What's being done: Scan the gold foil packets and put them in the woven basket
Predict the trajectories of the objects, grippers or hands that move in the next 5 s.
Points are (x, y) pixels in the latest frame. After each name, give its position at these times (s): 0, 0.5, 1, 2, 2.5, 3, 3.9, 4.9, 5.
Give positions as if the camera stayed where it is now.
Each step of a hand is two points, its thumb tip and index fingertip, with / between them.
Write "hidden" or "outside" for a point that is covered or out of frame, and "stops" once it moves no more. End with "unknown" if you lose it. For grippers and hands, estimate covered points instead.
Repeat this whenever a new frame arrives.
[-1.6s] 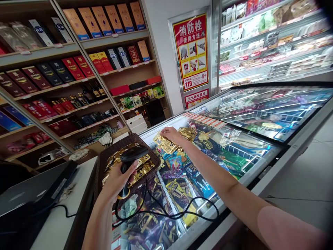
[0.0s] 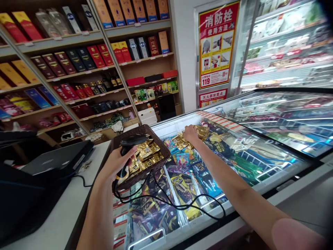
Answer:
black barcode scanner: (129, 147) (111, 149) (127, 146) (144, 148) (145, 147) (141, 147) (118, 142) (119, 139) (120, 139)
gold foil packet: hidden (143, 149) (174, 132) (178, 137) (179, 138) (199, 125) hidden hidden hidden
left hand: (139, 149)/(133, 156) (124, 146)/(119, 159) (137, 145)/(134, 153) (154, 150)/(148, 157) (156, 150)/(149, 158) (151, 150)/(146, 158) (127, 134)/(127, 141) (130, 134)/(127, 143) (130, 134)/(128, 143)
right hand: (185, 133)/(185, 130) (143, 158)/(149, 148) (176, 121)/(175, 123) (174, 125)/(174, 128) (174, 126)/(174, 129) (201, 124)/(201, 119) (146, 143)/(148, 143) (138, 149)/(140, 146) (137, 150)/(139, 147)

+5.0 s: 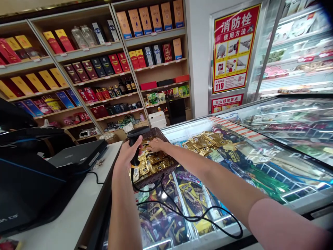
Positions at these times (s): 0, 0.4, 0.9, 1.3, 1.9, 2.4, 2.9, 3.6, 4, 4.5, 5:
black barcode scanner: (135, 140) (135, 141) (158, 136) (169, 139) (163, 138) (144, 140) (133, 143) (110, 139) (110, 140) (133, 138) (158, 141)
gold foil packet: (148, 147) (152, 142) (190, 131) (190, 129) (204, 128) (207, 137) hidden hidden hidden hidden hidden
gold foil packet: hidden hidden hidden hidden hidden hidden hidden hidden hidden (165, 143) (184, 134)
left hand: (145, 136)/(141, 144) (146, 136)/(141, 143) (170, 134)/(164, 142) (179, 140)/(172, 148) (173, 138)/(167, 146) (156, 137)/(149, 145) (144, 141)/(140, 148) (103, 130)/(123, 139) (103, 134)/(122, 140) (143, 134)/(142, 140) (171, 144)/(162, 153)
right hand: (148, 151)/(150, 148) (155, 145)/(156, 142) (192, 129)/(193, 130) (193, 127)/(192, 128) (205, 127)/(206, 127) (206, 132)/(208, 131) (159, 157)/(161, 157) (153, 168)/(153, 169) unknown

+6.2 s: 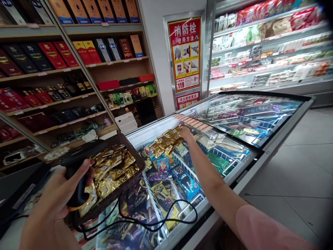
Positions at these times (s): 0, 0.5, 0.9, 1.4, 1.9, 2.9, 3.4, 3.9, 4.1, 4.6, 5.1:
black barcode scanner: (78, 169) (39, 186) (44, 183) (80, 169) (118, 162) (106, 164) (88, 171) (70, 177) (51, 187) (57, 185) (86, 172)
gold foil packet: hidden (73, 210) (72, 207) (144, 151) (156, 147) (171, 139) hidden hidden hidden hidden hidden
gold foil packet: hidden hidden hidden hidden hidden hidden hidden hidden hidden (93, 191) (146, 151)
left hand: (96, 160)/(92, 169) (64, 175)/(62, 184) (63, 175)/(64, 185) (97, 166)/(95, 174) (131, 165)/(123, 173) (120, 165)/(112, 175) unknown
right hand: (177, 132)/(180, 129) (137, 150)/(138, 148) (92, 207)/(95, 192) (141, 136)/(142, 136) (151, 135)/(150, 136) (170, 135)/(171, 131) (151, 142)/(152, 137) (126, 161)/(127, 160) (111, 180)/(117, 178) (102, 196)/(103, 190) (141, 139)/(142, 139)

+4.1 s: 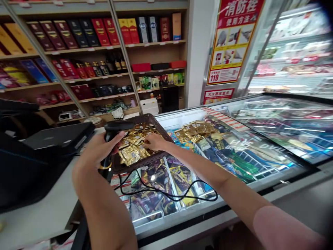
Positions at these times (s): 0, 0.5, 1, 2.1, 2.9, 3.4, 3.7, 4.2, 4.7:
black barcode scanner: (113, 133) (117, 133) (137, 129) (157, 128) (141, 129) (126, 129) (125, 128) (131, 127) (156, 130)
gold foil packet: hidden (130, 150) (177, 130) (185, 131) (188, 131) hidden hidden hidden hidden
gold foil packet: hidden hidden hidden hidden hidden hidden (154, 129) (167, 125) (187, 124)
left hand: (129, 132)/(120, 144) (129, 132)/(122, 143) (150, 131)/(141, 140) (169, 135)/(157, 141) (153, 133)/(143, 141) (139, 128)/(131, 138) (138, 129)/(131, 139) (144, 128)/(137, 136) (167, 133)/(158, 139)
right hand: (143, 146)/(147, 146) (136, 156)/(136, 152) (176, 118)/(175, 119) (182, 118)/(180, 120) (187, 128)/(186, 123) (144, 139)/(149, 137) (157, 127)/(159, 126) (173, 124)/(174, 123) (186, 115)/(185, 115)

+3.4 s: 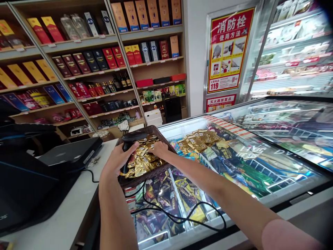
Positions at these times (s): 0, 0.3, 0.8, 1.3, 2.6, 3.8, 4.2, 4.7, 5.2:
black barcode scanner: (130, 143) (128, 143) (134, 142) (157, 143) (143, 139) (143, 141) (156, 140) (158, 140) (151, 140)
gold foil packet: hidden (158, 140) (169, 136) (189, 134) (196, 136) hidden hidden hidden hidden
gold foil packet: hidden hidden hidden hidden hidden (175, 135) (182, 128) (191, 129) (195, 135)
left hand: (142, 142)/(135, 152) (141, 143)/(135, 153) (146, 142)/(140, 149) (168, 146)/(160, 152) (154, 140)/(147, 148) (155, 140)/(149, 149) (168, 142)/(159, 150) (170, 143)/(161, 151) (163, 142)/(155, 150)
right hand: (148, 151)/(153, 149) (160, 139)/(162, 137) (175, 135)/(176, 134) (187, 125)/(187, 125) (196, 133)/(194, 130) (180, 135)/(182, 131) (188, 130)/(187, 125) (196, 129)/(194, 126) (196, 134)/(196, 132)

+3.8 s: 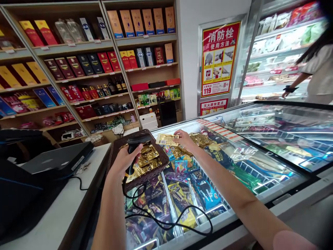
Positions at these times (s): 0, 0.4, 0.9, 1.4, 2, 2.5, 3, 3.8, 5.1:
black barcode scanner: (133, 147) (146, 145) (148, 146) (141, 146) (128, 147) (127, 148) (130, 148) (137, 146) (126, 149)
gold foil packet: (168, 140) (174, 133) (183, 133) (187, 140) hidden hidden hidden hidden hidden
gold foil packet: hidden hidden hidden hidden hidden (146, 149) (155, 152) (173, 132) (196, 138)
left hand: (145, 145)/(139, 154) (157, 148)/(149, 156) (159, 149)/(151, 157) (152, 147)/(146, 155) (140, 147)/(133, 155) (138, 146)/(135, 152) (141, 145)/(138, 149) (149, 148)/(144, 150) (137, 150)/(132, 155)
right hand: (172, 140)/(174, 136) (179, 134)/(178, 130) (188, 134)/(186, 130) (188, 138)/(188, 136) (149, 153)/(147, 150) (153, 149)/(151, 149) (162, 148)/(158, 147) (181, 131)/(178, 126) (198, 138)/(197, 138)

